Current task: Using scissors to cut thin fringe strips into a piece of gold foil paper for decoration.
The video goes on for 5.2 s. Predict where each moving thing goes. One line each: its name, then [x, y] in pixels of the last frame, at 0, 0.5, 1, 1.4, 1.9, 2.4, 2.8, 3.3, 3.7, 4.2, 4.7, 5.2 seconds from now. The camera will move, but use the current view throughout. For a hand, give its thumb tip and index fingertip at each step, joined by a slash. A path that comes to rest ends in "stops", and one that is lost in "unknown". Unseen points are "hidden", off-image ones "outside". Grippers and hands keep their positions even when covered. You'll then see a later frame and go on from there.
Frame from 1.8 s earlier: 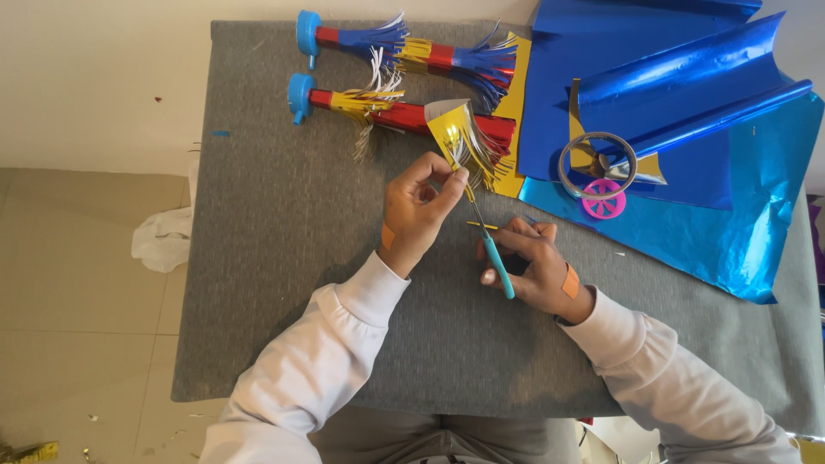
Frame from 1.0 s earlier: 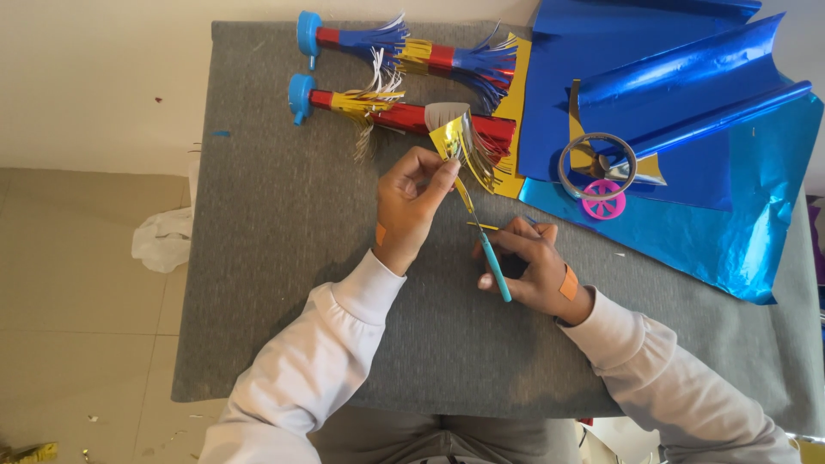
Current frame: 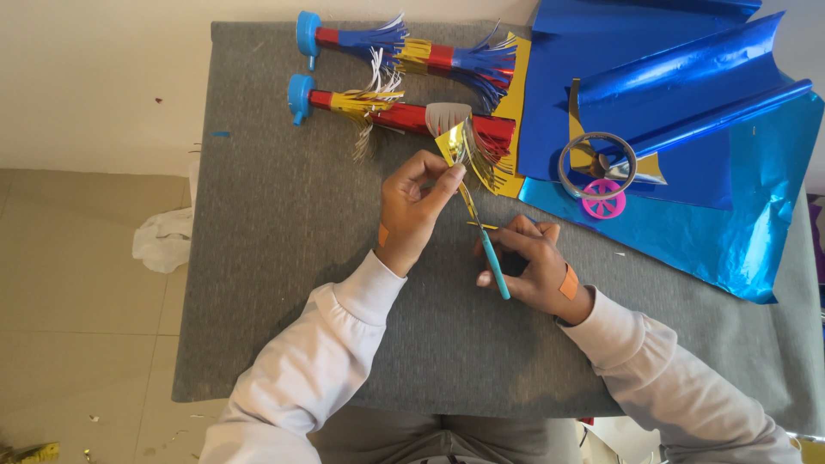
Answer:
right hand: [475, 287]/[477, 254] [476, 283]/[479, 252] [474, 280]/[478, 249] [476, 281]/[481, 251] [473, 282]/[481, 250] [475, 281]/[481, 247] [473, 277]/[482, 247] [474, 277]/[483, 240] [473, 275]/[481, 241] [471, 279]/[487, 239] stops

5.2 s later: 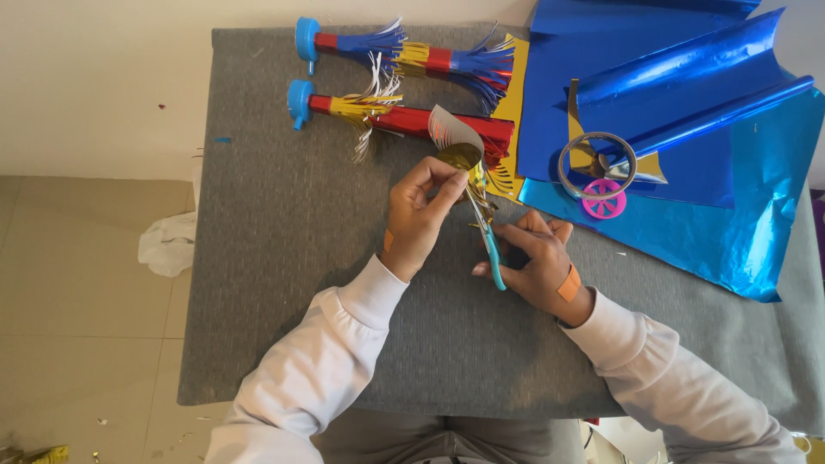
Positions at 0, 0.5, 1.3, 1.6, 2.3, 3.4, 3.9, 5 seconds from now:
gold foil fringe strip: [467, 159] [464, 159] [466, 178] [478, 204] [521, 250] [506, 327] [514, 315] [517, 318]
teal-handled scissors: [489, 237] [487, 234] [491, 251] [517, 258] stops
left hand: [465, 173]/[464, 181] [454, 170]/[453, 179] [459, 178]/[454, 199] [502, 225]/[485, 244] [505, 228]/[486, 239] [453, 291]/[446, 293] [503, 321]/[514, 299] [501, 332]/[510, 306]
right hand: [474, 273]/[488, 238] [475, 272]/[488, 241] [514, 276]/[512, 246] [516, 240]/[505, 205] [552, 226]/[568, 230] [565, 290]/[574, 293] [555, 288]/[570, 287] [529, 322]/[517, 306]

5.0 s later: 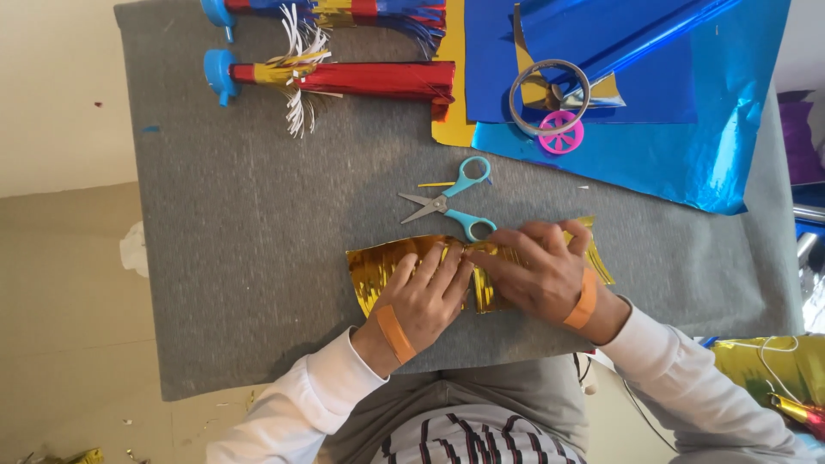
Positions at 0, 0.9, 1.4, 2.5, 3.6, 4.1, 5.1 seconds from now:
roll of clear tape: [549, 97] [549, 97] [549, 97] [473, 133] [478, 147] [464, 154] [469, 134]
left hand: [468, 287]/[472, 260] [484, 362]/[483, 333] [465, 255]/[472, 222] [473, 168]/[469, 139] [463, 161]/[459, 150] [434, 143]/[434, 152] [467, 165]/[428, 122]
right hand: [491, 274]/[479, 259] [476, 247]/[473, 248] [521, 202]/[517, 196] [489, 173]/[489, 164] [474, 184]/[474, 179] [467, 187]/[463, 185] [467, 184]/[466, 170]

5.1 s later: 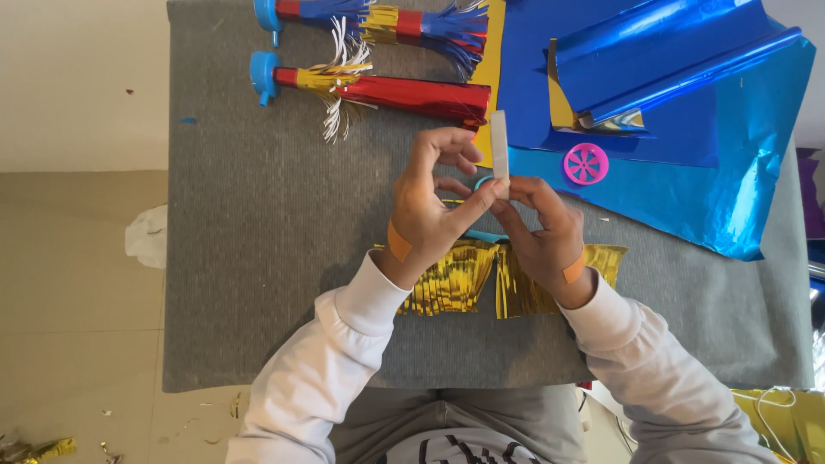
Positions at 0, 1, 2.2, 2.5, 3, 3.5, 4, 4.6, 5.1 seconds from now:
teal-handled scissors: [478, 222] [478, 222] [474, 218] [488, 193] [536, 172] [508, 175] [517, 187] [521, 192] [524, 172]
roll of clear tape: [499, 155] [485, 167] [448, 146] [448, 158] [445, 152] [459, 179] [457, 193] [458, 187] [466, 184]
left hand: [503, 183]/[469, 138] [481, 166]/[474, 162] [431, 113]/[422, 123] [428, 119]/[422, 129] [430, 124]/[422, 132] [459, 137]/[452, 144] [477, 159]/[467, 164] [470, 151]/[462, 155] [481, 153]/[481, 146]
right hand: [495, 202]/[497, 189] [486, 208]/[484, 197] [495, 239]/[482, 202] [516, 219]/[503, 183] [569, 194]/[557, 167] [519, 219]/[529, 163] [548, 215]/[535, 172] [541, 224]/[540, 169] [481, 204]/[496, 169]

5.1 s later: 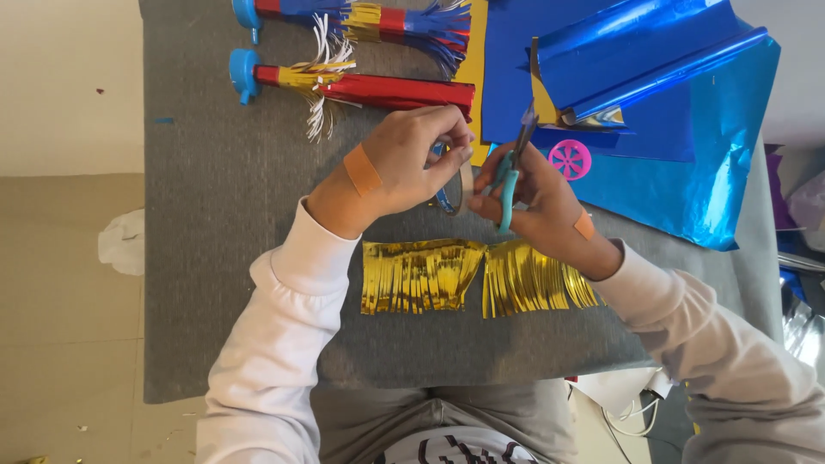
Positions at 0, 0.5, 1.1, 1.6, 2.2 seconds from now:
teal-handled scissors: [512, 169] [506, 172] [511, 173] [497, 185] [502, 173]
left hand: [467, 151]/[467, 145] [504, 142]/[508, 100] [501, 127]/[503, 108] [506, 129]/[490, 118] [484, 117]/[485, 115]
right hand: [468, 203]/[482, 167] [473, 202]/[499, 174] [477, 201]/[494, 170] [467, 212]/[483, 182] [466, 206]/[480, 177]

